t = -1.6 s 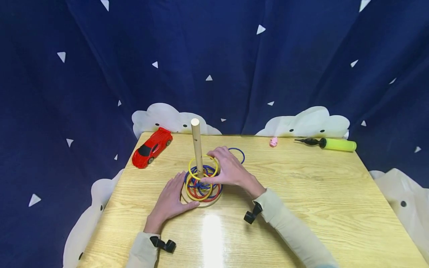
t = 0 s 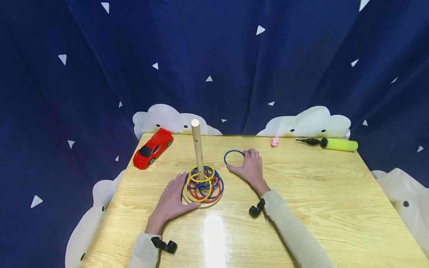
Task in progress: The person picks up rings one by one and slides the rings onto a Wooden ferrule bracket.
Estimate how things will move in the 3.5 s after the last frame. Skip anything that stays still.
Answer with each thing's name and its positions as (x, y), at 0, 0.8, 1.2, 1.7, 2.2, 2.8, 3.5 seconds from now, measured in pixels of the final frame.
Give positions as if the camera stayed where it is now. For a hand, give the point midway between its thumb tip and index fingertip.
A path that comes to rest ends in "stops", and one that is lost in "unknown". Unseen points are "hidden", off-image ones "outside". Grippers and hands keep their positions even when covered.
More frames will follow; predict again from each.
blue plastic ring: (235, 159) (236, 160) (237, 160) (237, 152) (237, 132) (217, 112) (202, 159)
right hand: (237, 160) (238, 161) (239, 161) (239, 153) (239, 134) (220, 114) (204, 157)

